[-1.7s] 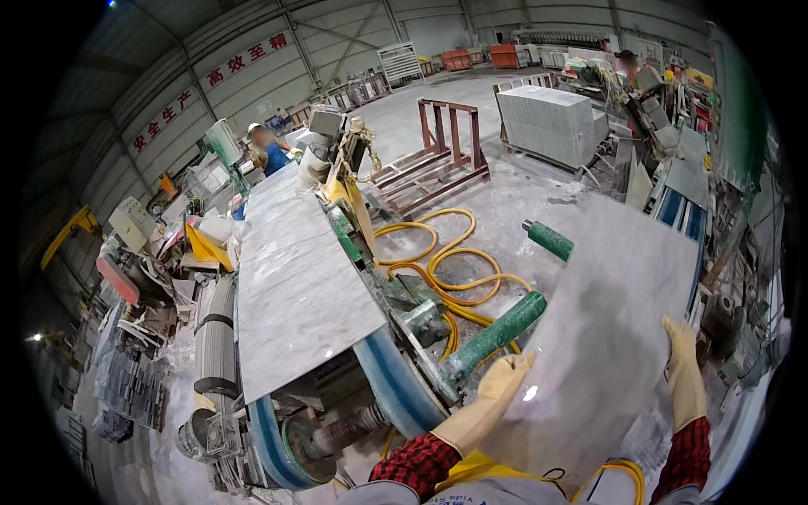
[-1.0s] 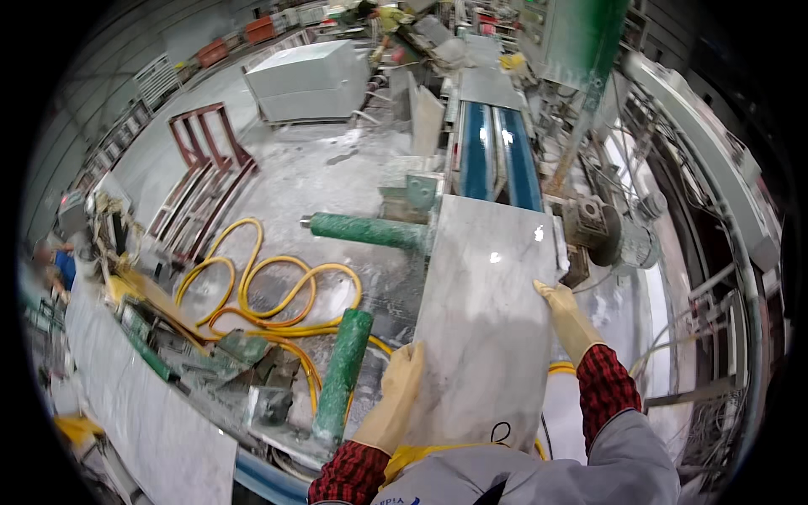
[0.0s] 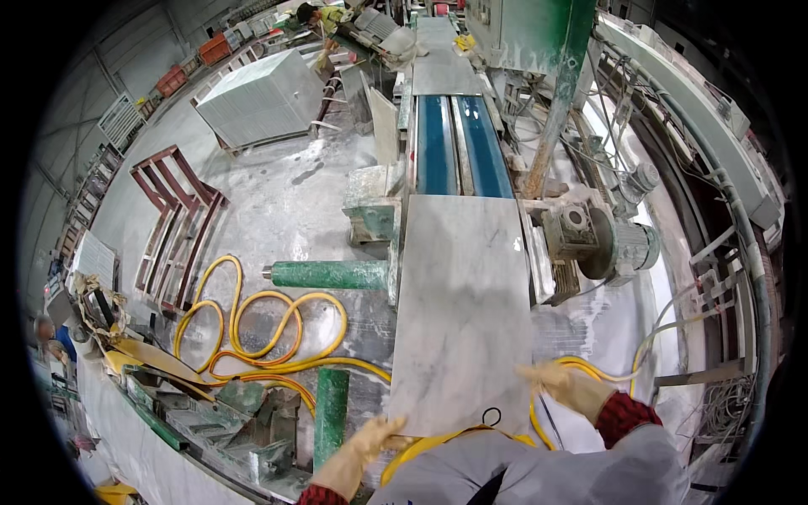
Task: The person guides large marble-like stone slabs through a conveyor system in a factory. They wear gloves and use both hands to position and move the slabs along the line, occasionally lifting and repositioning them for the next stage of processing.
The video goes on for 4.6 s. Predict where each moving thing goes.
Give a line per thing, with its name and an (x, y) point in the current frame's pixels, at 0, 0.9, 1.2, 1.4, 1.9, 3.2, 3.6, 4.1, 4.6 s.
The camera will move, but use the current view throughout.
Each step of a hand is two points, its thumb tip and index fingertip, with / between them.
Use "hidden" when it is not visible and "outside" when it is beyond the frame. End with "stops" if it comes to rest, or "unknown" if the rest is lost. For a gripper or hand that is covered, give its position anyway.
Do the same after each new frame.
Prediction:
grey-white marble slab: (462, 309) (459, 205) (455, 194) (455, 171) (454, 139) (438, 125) stops
grey-white marble slab: (179, 486) (179, 486) (179, 486) (179, 486) (179, 486) (179, 486) (179, 486) (179, 486) outside
left hand: (402, 415)/(407, 416) (427, 300)/(436, 311) (430, 290)/(437, 297) (438, 271)/(439, 269) (435, 236)/(436, 226) (405, 287)/(420, 298) (355, 437)/(366, 432) outside outside
right hand: (517, 371)/(515, 377) (507, 296)/(495, 310) (506, 284)/(495, 298) (504, 257)/(495, 268) (500, 217)/(490, 224) (499, 182)/(491, 193) (431, 263)/(426, 283) (302, 482)/(299, 469) outside/(253, 499)

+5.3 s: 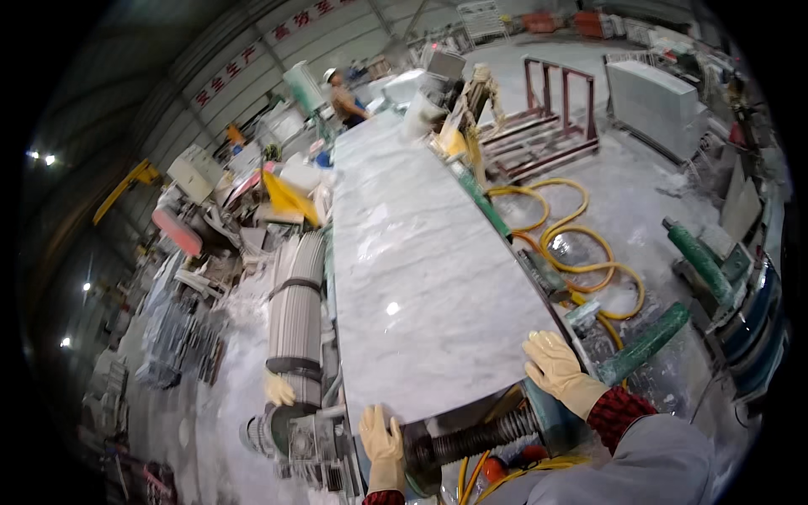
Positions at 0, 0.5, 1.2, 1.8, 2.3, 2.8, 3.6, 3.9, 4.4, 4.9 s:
grey-white marble slab: (436, 353) (443, 360) (450, 351) (448, 362) (447, 364) stops
left hand: (395, 420)/(378, 407) (389, 405)/(375, 392) (392, 393)/(372, 378) (385, 399)/(370, 385) (383, 401)/(368, 387) (380, 403)/(368, 388) (377, 406)/(367, 392) stops
right hand: (530, 365)/(529, 345) (543, 355)/(539, 339) (535, 346)/(535, 321) (531, 345)/(530, 320) (532, 343)/(529, 322) (533, 344)/(532, 325) (535, 345)/(534, 328) stops

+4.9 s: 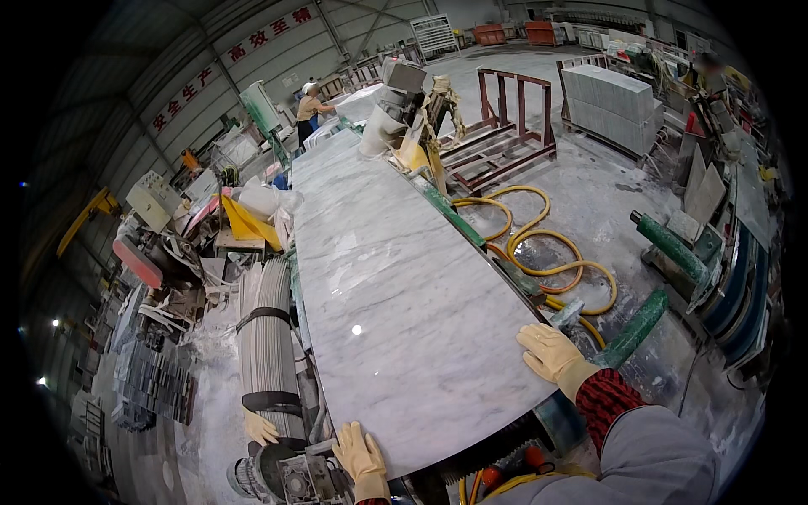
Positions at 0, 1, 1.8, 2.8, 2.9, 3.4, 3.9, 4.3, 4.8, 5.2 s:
grey-white marble slab: (436, 388) (437, 391) (437, 394) stops
left hand: (369, 438)/(356, 425) (369, 441)/(356, 428) (372, 443)/(358, 432) (373, 446)/(359, 435) (373, 446)/(359, 435) (374, 448)/(359, 436) (375, 449)/(360, 437) (389, 447)/(372, 429) (380, 429)/(362, 414) (380, 430)/(362, 415)
right hand: (527, 356)/(522, 337) (530, 359)/(525, 341) (532, 362)/(527, 343) (535, 365)/(530, 346) (535, 365)/(531, 347) (537, 367)/(532, 348) (537, 368)/(533, 350) (534, 369)/(529, 346) (514, 354)/(511, 326) (509, 344)/(506, 316)

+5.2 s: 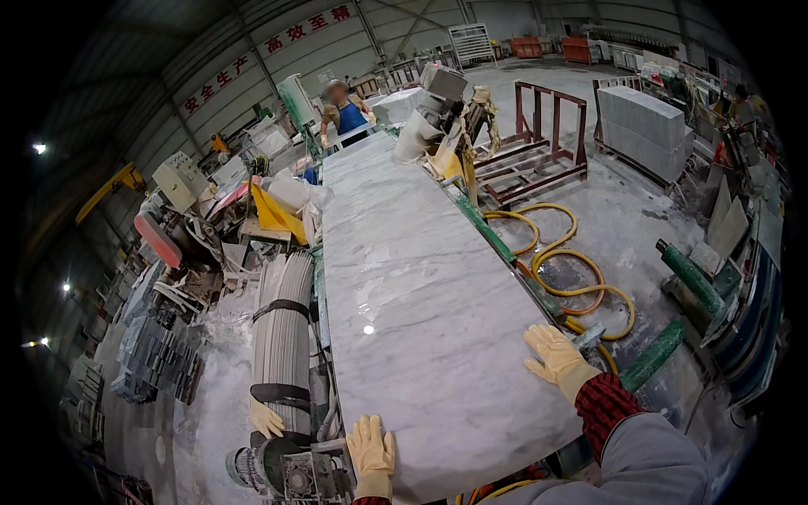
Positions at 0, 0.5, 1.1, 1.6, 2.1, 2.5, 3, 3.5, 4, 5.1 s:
grey-white marble slab: (454, 410) (455, 415) (462, 422) (469, 425) (470, 429) (470, 430) (471, 441) (483, 440) (474, 440) (517, 445)
left hand: (389, 435)/(373, 417) (391, 438)/(374, 420) (392, 432)/(376, 416) (392, 432)/(377, 417) (392, 434)/(376, 418) (391, 437)/(375, 422) (387, 474)/(373, 458) (388, 490)/(372, 473) (400, 434)/(389, 413) (422, 428)/(413, 403)
right hand: (529, 362)/(529, 334) (529, 357)/(529, 330) (560, 396)/(567, 371) (579, 424)/(588, 399) (582, 432)/(592, 408) (582, 433)/(593, 409) (584, 439)/(592, 418) (594, 448)/(602, 424) (569, 462)/(567, 460) (504, 493)/(502, 502)

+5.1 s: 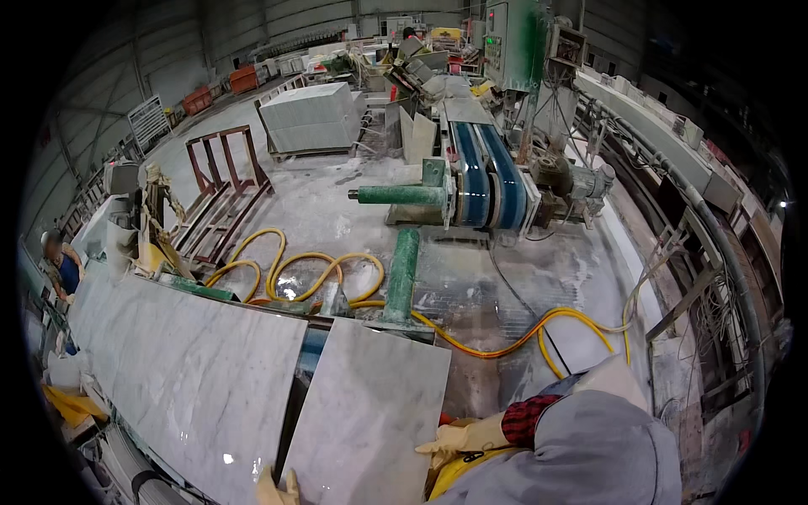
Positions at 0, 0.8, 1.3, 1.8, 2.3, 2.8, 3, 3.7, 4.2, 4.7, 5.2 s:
grey-white marble slab: (370, 417) (383, 330) (477, 206) (509, 206) (500, 174) (497, 156) (490, 151) (487, 141) (483, 131) (481, 127) (478, 122)
left hand: (295, 474)/(271, 465) (276, 434)/(268, 450) (404, 255)/(407, 268) (452, 253)/(448, 267) (454, 234)/(451, 247) (460, 252)/(461, 266) (454, 218)/(452, 229) (466, 209)/(470, 221) (464, 185)/(469, 191) (464, 175)/(468, 180) (462, 169)/(466, 174)
right hand: (412, 450)/(426, 456) (419, 379)/(412, 380) (488, 214)/(485, 225) (517, 227)/(515, 236) (534, 253)/(531, 266) (533, 254)/(533, 264) (523, 225)/(524, 235) (508, 216)/(501, 228) (502, 192)/(497, 195) (500, 183)/(494, 187) (499, 175)/(493, 178)

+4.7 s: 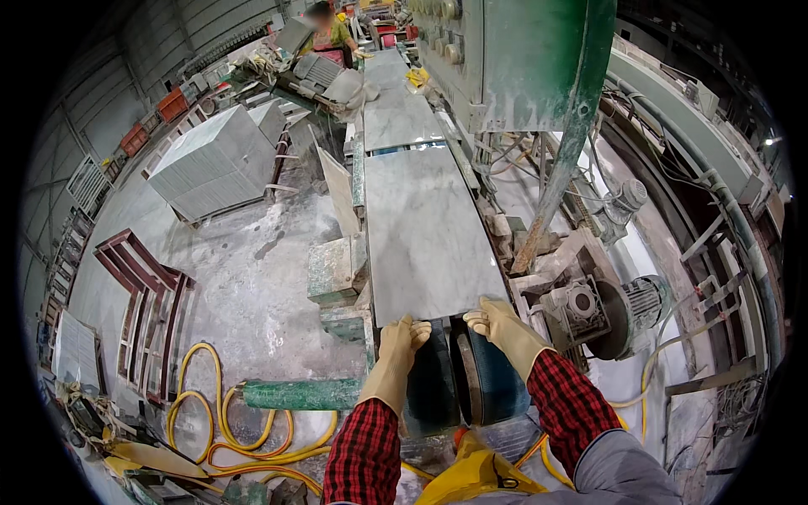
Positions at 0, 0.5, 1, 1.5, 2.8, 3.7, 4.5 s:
grey-white marble slab: (429, 231) (420, 216) (419, 213) (390, 228) stops
left hand: (410, 314)/(419, 321) (405, 298)/(414, 304) (408, 289)/(414, 296) (312, 461)/(324, 458) outside unknown
right hand: (480, 297)/(471, 308) (478, 280)/(466, 294) (476, 270)/(466, 279) (490, 285)/(479, 305) outside outside outside

